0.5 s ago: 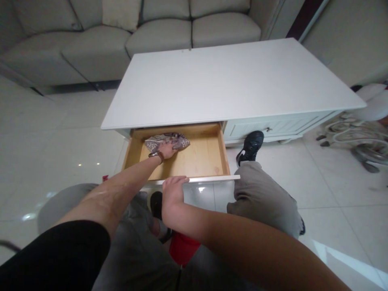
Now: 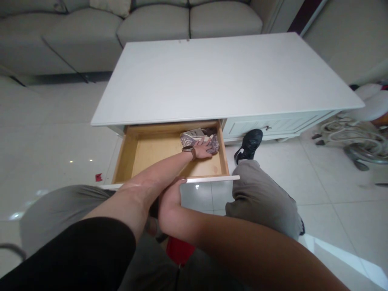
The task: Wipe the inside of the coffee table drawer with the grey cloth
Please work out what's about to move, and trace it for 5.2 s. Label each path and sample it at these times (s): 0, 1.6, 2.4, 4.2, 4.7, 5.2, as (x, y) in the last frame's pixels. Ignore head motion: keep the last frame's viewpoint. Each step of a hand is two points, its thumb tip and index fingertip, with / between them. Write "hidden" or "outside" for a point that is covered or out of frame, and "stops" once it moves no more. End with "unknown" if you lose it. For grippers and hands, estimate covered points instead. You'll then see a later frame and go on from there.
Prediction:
grey patterned cloth: (200, 141) hidden (201, 141) (133, 157) (199, 153) (107, 148)
wooden drawer with white front: (171, 154) (169, 143) (163, 142) (159, 145) (160, 144) (165, 144)
right hand: (161, 206)/(156, 196) (183, 148)/(185, 148) (222, 130)/(225, 128) (193, 129)/(198, 126) (199, 128)/(202, 127) (197, 129)/(200, 127)

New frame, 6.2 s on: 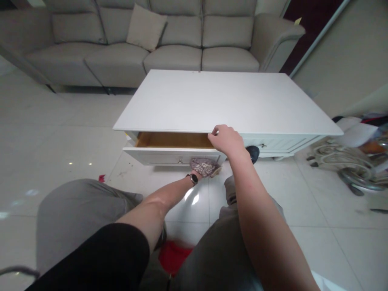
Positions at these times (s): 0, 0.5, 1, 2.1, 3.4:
grey patterned cloth: (165, 164) (178, 168) (157, 159) (197, 155) (192, 148)
wooden drawer with white front: (173, 148) (174, 148) (174, 147) (169, 142) (165, 142)
right hand: (211, 136)/(213, 136) (206, 140)/(206, 140) (203, 138)/(205, 139) (204, 137)/(205, 138) (204, 142)/(207, 141)

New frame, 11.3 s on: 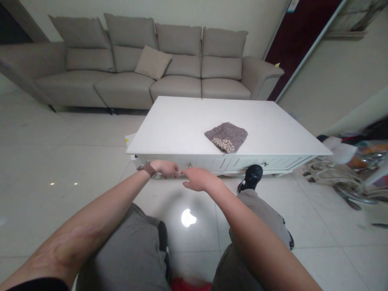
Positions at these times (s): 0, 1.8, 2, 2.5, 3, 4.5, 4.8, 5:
wooden drawer with white front: (185, 164) (185, 164) (185, 164) (186, 164) (184, 167) (184, 171) stops
left hand: (178, 177)/(177, 180) (152, 172)/(155, 171) (157, 173)/(160, 172) (161, 170)/(159, 172) (157, 171)/(156, 172) (162, 182)/(160, 184) (160, 185)/(159, 187) (158, 188)/(160, 187)

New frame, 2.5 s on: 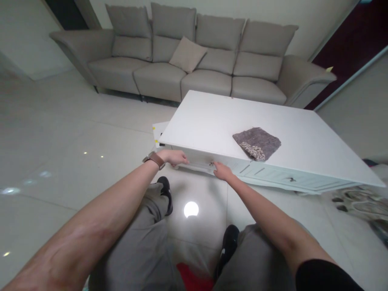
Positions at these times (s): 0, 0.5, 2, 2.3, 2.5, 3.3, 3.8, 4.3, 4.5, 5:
grey patterned cloth: (257, 143) (257, 143) (257, 143) (257, 143) (257, 143) (257, 143) (257, 143) (256, 142) (255, 143) (238, 160)
wooden drawer with white front: (209, 162) (205, 165) (210, 170) (210, 171) (210, 171) (210, 178) (208, 183) stops
left hand: (190, 164)/(186, 165) (186, 164)/(183, 165) (188, 175)/(185, 177) (186, 178)/(184, 179) (183, 180)/(184, 179) (179, 190)/(180, 188) (184, 188)/(182, 190) (187, 177)/(187, 175) (191, 175)/(191, 172) (212, 169)/(203, 143)
right hand: (214, 171)/(213, 166) (210, 176)/(210, 166) (223, 190)/(224, 185) (226, 184)/(223, 185) (224, 184)/(222, 185) (222, 196)/(220, 196) (221, 214)/(218, 208) (260, 164)/(254, 148) (256, 160)/(252, 157) (251, 159)/(246, 156)

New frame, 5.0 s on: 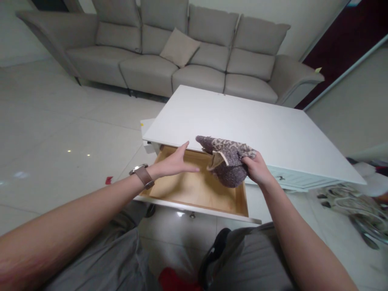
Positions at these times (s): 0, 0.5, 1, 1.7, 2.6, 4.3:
grey patterned cloth: (227, 158) (209, 175) (200, 175) (203, 179) (200, 163) (204, 161)
left hand: (198, 169)/(191, 141) (209, 177)/(212, 164) (205, 167)/(202, 159) (204, 159)/(205, 156) (187, 141)/(187, 135) (182, 141)/(181, 137)
right hand: (240, 158)/(235, 154) (225, 159)/(223, 153) (214, 163)/(221, 155) (210, 164)/(203, 164) (223, 158)/(220, 156) (236, 152)/(241, 142)

